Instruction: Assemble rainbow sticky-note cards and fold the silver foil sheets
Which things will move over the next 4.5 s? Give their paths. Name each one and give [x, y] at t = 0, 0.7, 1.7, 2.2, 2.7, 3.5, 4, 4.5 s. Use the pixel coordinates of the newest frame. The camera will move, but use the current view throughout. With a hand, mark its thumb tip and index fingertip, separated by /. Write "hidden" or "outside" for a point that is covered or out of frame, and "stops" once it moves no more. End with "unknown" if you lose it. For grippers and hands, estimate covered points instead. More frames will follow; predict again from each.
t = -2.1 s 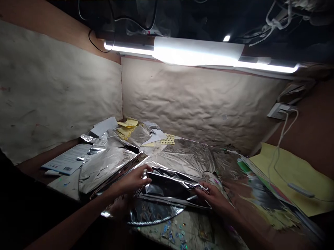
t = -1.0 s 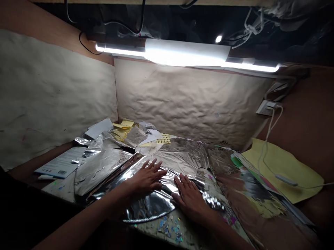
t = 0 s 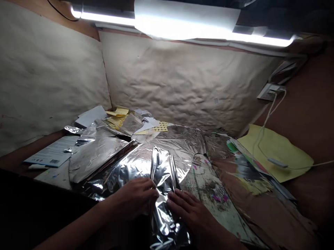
folded silver foil sheet: [165, 198] [165, 177] [170, 198] [172, 184] [171, 177] [172, 179] [168, 178] [173, 182]
left hand: [150, 198]/[160, 194] [155, 184]/[155, 181] [154, 217]/[169, 192] [159, 193]/[165, 182] [158, 180]/[149, 157] [174, 199]/[170, 169] [163, 181]/[166, 161] [167, 190]/[174, 176]
right hand: [182, 223]/[167, 202] [172, 180]/[172, 178] [186, 232]/[179, 198] [181, 198]/[178, 180] [175, 177]/[177, 182] [180, 173]/[180, 159] [172, 186]/[173, 168] [186, 171]/[182, 169]

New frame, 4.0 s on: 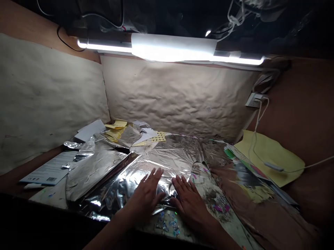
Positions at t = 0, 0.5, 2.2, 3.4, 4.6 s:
folded silver foil sheet: [167, 190] [173, 194] [170, 190] [170, 190] [185, 223]
white card sleeve with rainbow band: hidden hidden [222, 132] [176, 148] [156, 174]
left hand: [162, 194]/[164, 173] [166, 204]/[173, 187] [169, 185]/[166, 161] [166, 162]/[151, 139] [144, 199]/[155, 155]
right hand: [171, 199]/[172, 180] [185, 182]/[181, 180] [235, 133]/[231, 130] [184, 154]/[183, 154] [208, 234]/[198, 224]

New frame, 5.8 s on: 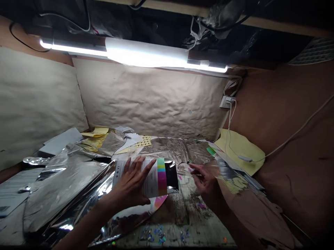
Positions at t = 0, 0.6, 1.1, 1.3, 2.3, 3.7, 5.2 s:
white card sleeve with rainbow band: [144, 177] [144, 171] [162, 180] [162, 183] [165, 198] [170, 182] [168, 192]
left hand: [148, 200]/[156, 160] [163, 179]/[155, 151] [168, 161]/[168, 150] [165, 161]/[165, 158] [164, 162]/[163, 160] [172, 165]/[173, 160] [168, 171]/[168, 162]
right hand: [188, 172]/[185, 164] [162, 166]/[167, 147] [170, 163]/[168, 158] [166, 166]/[164, 161] [172, 170]/[169, 167] [183, 167]/[183, 154] [178, 175]/[180, 167]

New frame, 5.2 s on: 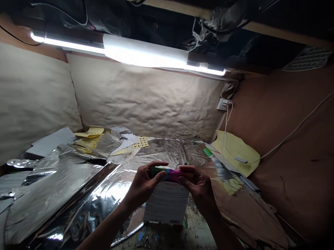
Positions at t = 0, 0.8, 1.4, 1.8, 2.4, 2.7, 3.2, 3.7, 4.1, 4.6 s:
white card sleeve with rainbow band: [168, 196] [165, 193] [161, 195] [150, 177] [158, 176] [160, 176] [155, 173] [160, 176] [169, 178] [170, 175]
left hand: [167, 174]/[167, 164] [168, 173]/[164, 177] [169, 171]/[167, 174] [163, 162]/[158, 165] [169, 163]/[169, 162] [169, 165]/[166, 162] [166, 153]/[165, 156] unknown
right hand: [178, 178]/[180, 169] [172, 173]/[172, 174] [169, 167]/[164, 162] [171, 160]/[166, 157] [176, 157]/[172, 162] [171, 165]/[168, 162] [174, 154]/[171, 151] [176, 155]/[172, 151] [179, 156]/[176, 156] [185, 152]/[183, 151]

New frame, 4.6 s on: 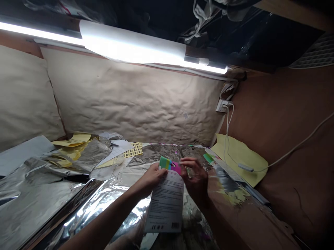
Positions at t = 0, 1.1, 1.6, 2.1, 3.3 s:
white card sleeve with rainbow band: [166, 197] [169, 156] hidden hidden [153, 173]
left hand: [172, 171]/[171, 175] [164, 161]/[163, 160] unknown
right hand: [185, 165]/[182, 163] [173, 168]/[171, 168] [175, 162]/[172, 161] [172, 165]/[165, 167] [166, 173]/[162, 180]

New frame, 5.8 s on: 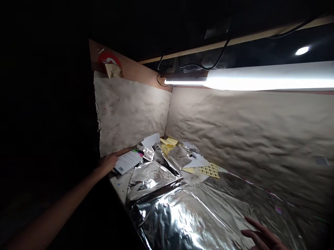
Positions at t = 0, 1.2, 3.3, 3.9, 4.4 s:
large silver foil sheet: [224, 198] [220, 203] [231, 228] [225, 217] [221, 211]
left hand: [123, 156]/[119, 160] [155, 145]/[154, 147] outside/[191, 231] unknown

